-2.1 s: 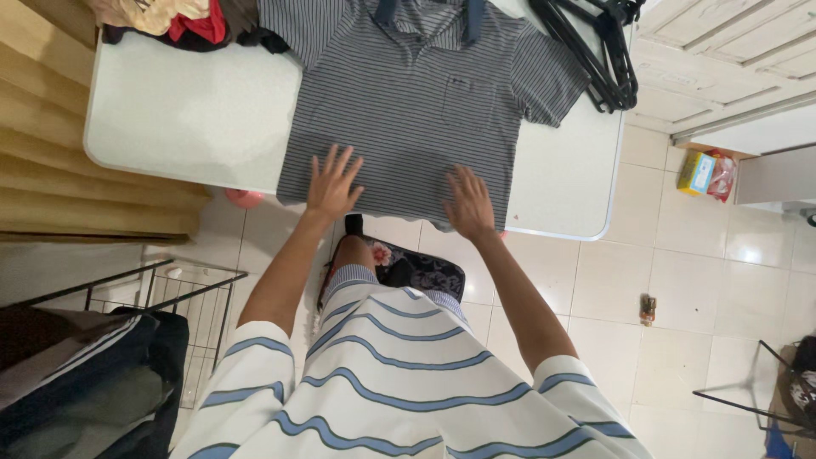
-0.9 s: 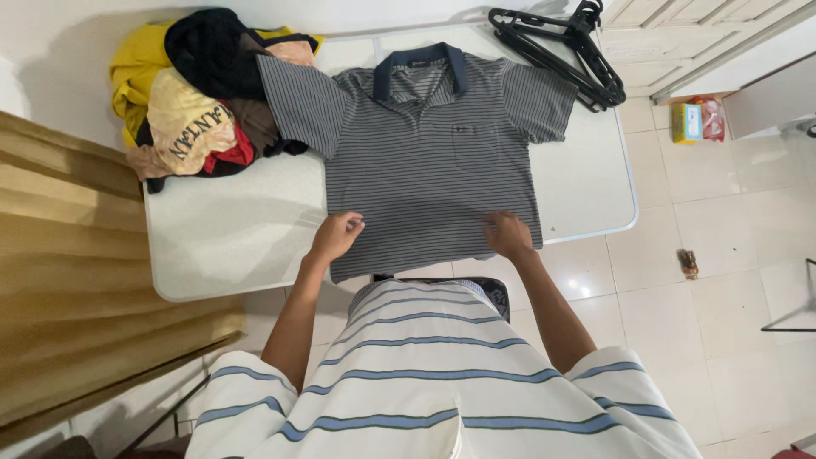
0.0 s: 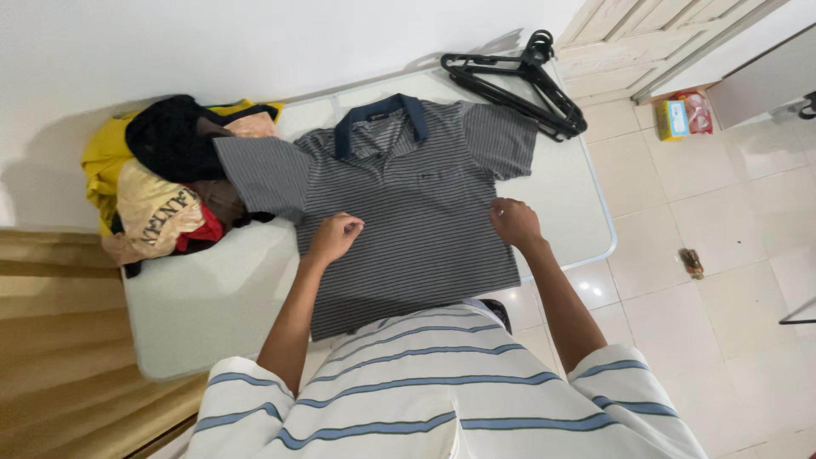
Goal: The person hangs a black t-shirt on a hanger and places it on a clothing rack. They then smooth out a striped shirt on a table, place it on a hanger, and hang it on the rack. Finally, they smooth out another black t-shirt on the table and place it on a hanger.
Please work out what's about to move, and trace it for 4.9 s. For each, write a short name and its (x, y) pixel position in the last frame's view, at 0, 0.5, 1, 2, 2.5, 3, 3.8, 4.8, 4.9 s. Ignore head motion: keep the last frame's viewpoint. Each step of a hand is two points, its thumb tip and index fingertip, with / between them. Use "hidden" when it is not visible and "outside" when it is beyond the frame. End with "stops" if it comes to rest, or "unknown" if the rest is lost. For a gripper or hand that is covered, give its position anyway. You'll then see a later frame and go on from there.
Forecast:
gray striped polo shirt with navy collar: (402, 210) (402, 210) (402, 210) (402, 210) (402, 210) (402, 210) (396, 194) (391, 208) (391, 212)
black plastic hanger: (523, 87) (523, 87) (512, 84) (510, 88) (463, 139) (440, 169) (442, 161) (414, 144) (413, 145)
left hand: (361, 226)/(361, 223) (447, 135)/(444, 133) (493, 108)/(495, 86) (489, 108)/(478, 84) (408, 132)/(397, 130) (379, 168)/(376, 161) (347, 135)/(330, 131) (354, 134)/(344, 124) (361, 142)/(351, 132)
right hand: (495, 214)/(493, 208) (547, 137)/(548, 137) (565, 95)/(570, 87) (568, 101)/(564, 99) (529, 149)/(525, 145) (464, 162)/(469, 168) (453, 150)/(453, 160) (422, 132)/(424, 143) (420, 133)/(424, 144)

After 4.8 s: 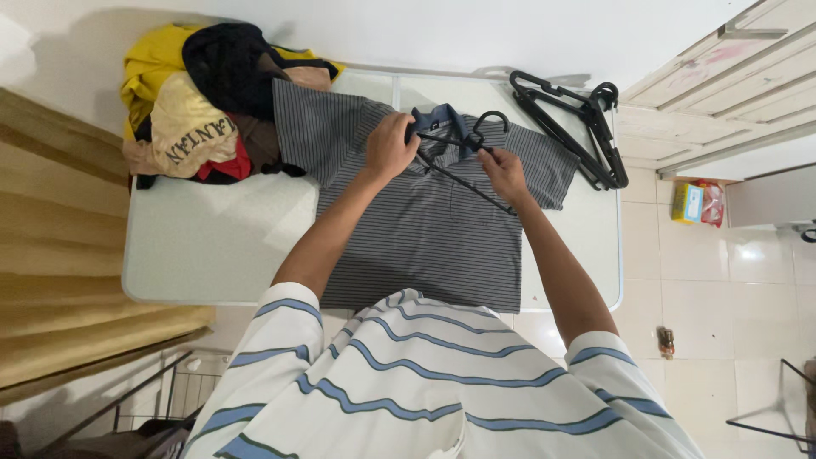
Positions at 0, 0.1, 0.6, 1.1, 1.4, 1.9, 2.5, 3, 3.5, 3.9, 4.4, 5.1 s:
gray striped polo shirt with navy collar: (423, 214) (422, 218) (422, 224) (434, 230) (435, 230) (435, 230) (434, 231) (437, 227) (424, 223) (425, 221) (438, 224) (432, 232)
black plastic hanger: (464, 161) (463, 162) (471, 166) (471, 157) (475, 153) (474, 156) (474, 150) (480, 147) (454, 147) (435, 144) (454, 140) (442, 154)
left hand: (417, 134)/(411, 122) (422, 144)/(416, 131) (425, 154)/(412, 154) (456, 157)/(440, 158) (458, 144)/(451, 140) (460, 152)/(444, 155) (462, 156)/(460, 143) (461, 154)/(460, 137) (435, 156)/(431, 136) (420, 160)/(421, 143) (440, 149)/(433, 137) (423, 164)/(422, 148)
right hand: (481, 152)/(478, 164) (480, 153)/(479, 165) (487, 158)/(488, 171) (478, 158)/(478, 170) (484, 156)/(484, 169) (484, 157)/(489, 173) (485, 152)/(489, 165) (479, 181)/(483, 176) (481, 166)/(482, 168) (527, 152)/(521, 155) (473, 161)/(480, 156) (476, 181)/(483, 174)

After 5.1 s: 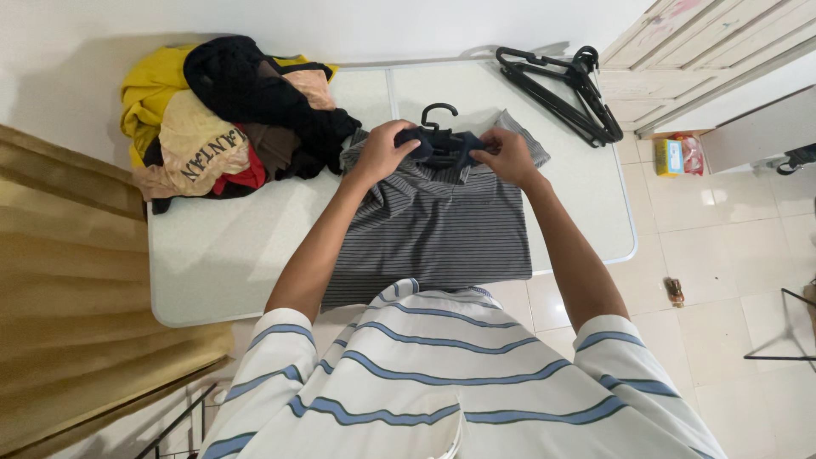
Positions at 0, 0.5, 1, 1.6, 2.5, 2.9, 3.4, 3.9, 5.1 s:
gray striped polo shirt with navy collar: (436, 214) (433, 220) (439, 226) (454, 241) (485, 282) (492, 299) (478, 333) (456, 370) outside
black plastic hanger: (436, 133) (445, 144) (452, 155) (490, 179) (509, 215) (502, 237) (471, 266) (446, 314) (389, 433)
left hand: (420, 144)/(416, 128) (409, 158)/(390, 139) (425, 169)/(418, 157) (443, 204)/(420, 187) (427, 257)/(403, 252) (437, 283)/(421, 258) (450, 329)/(439, 325) (392, 357)/(378, 329) outside/(351, 452)
right hand: (473, 154)/(479, 147) (487, 168)/(494, 162) (491, 176)/(496, 171) (522, 198)/(520, 186) (543, 235)/(540, 229) (535, 253)/(535, 235) (515, 284)/(512, 262) (491, 320)/(490, 304) (449, 439)/(440, 409)

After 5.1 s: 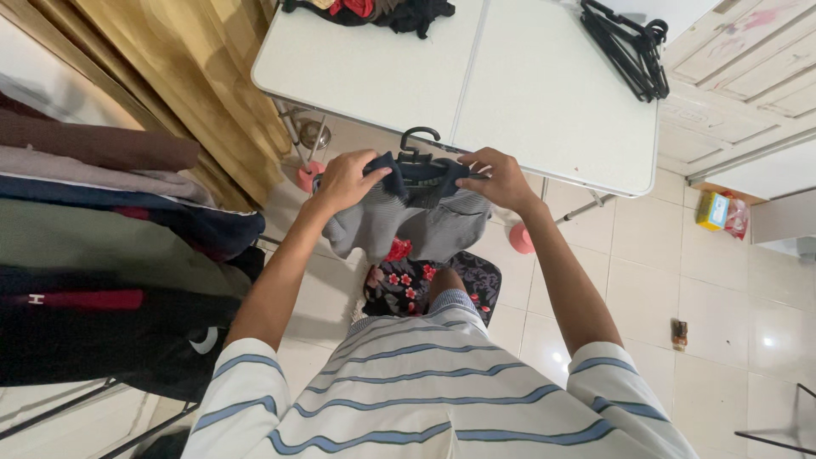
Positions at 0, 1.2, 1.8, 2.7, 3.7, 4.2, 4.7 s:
gray striped polo shirt with navy collar: (411, 217) (479, 229) (479, 260) (394, 288) (317, 250) (273, 221) (233, 162)
black plastic hanger: (414, 157) (477, 168) (467, 188) (359, 224) (264, 177) (200, 133) (131, 39)
left hand: (389, 170)/(378, 163) (445, 198)/(432, 183) (434, 224)/(423, 204) (335, 274)/(319, 257) (230, 225)/(213, 211) (158, 178)/(124, 159) (82, 78)/(32, 47)
right hand: (459, 185)/(460, 162) (531, 192)/(530, 164) (524, 194)/(512, 182) (426, 214)/(415, 201) (346, 180)/(338, 160) (292, 146)/(282, 125) (239, 71)/(226, 44)

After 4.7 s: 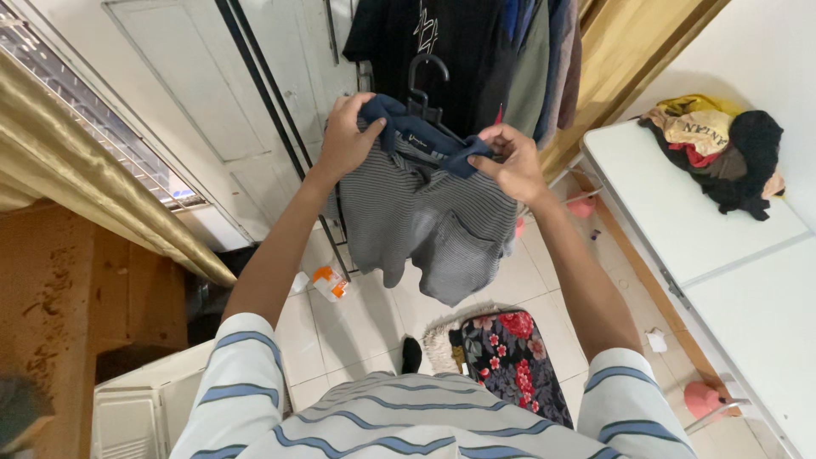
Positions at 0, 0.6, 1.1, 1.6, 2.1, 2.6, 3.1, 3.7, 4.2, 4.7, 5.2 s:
gray striped polo shirt with navy collar: (423, 214) (407, 123) (411, 42) outside outside outside outside outside outside outside outside
black plastic hanger: (423, 112) outside outside outside outside outside outside outside outside outside outside
left hand: (381, 121)/(372, 94) (355, 20)/outside outside outside outside outside outside outside outside outside outside
right hand: (473, 161)/(478, 141) (447, 52)/(453, 30) outside outside outside outside outside outside outside outside outside

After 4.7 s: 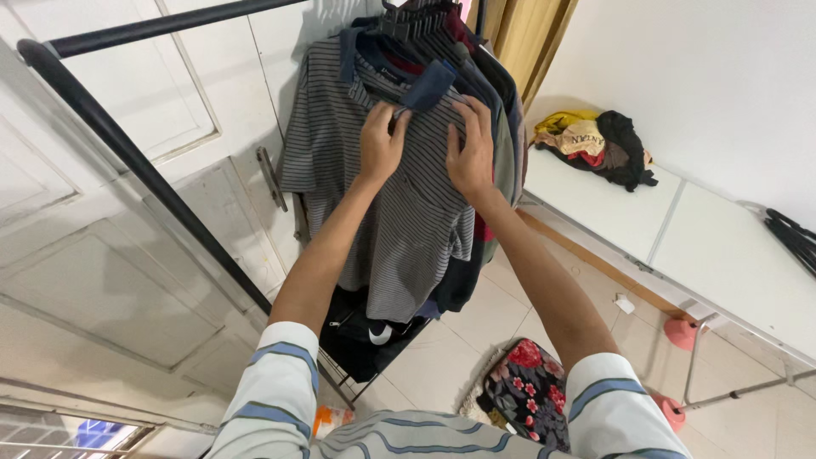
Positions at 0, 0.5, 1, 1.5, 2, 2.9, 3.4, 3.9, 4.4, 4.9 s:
gray striped polo shirt with navy collar: (389, 185) (387, 174) (400, 175) (396, 173) (409, 181) (397, 166) stops
left hand: (409, 111)/(399, 114) (374, 95)/(372, 102) (375, 52)/(371, 46) (372, 82)/(368, 79) (417, 148)/(397, 119) (402, 144)/(394, 136) (448, 247)/(444, 242) (472, 323)/(472, 316) (458, 363)/(458, 355) (507, 406)/(505, 400)
right hand: (452, 124)/(456, 104) (464, 128)/(479, 113) (444, 70)/(450, 60) (441, 86)/(436, 75) (458, 129)/(467, 117) (434, 189)/(427, 170) (469, 256)/(470, 248) (524, 338)/(525, 331) (570, 412)/(568, 403) outside

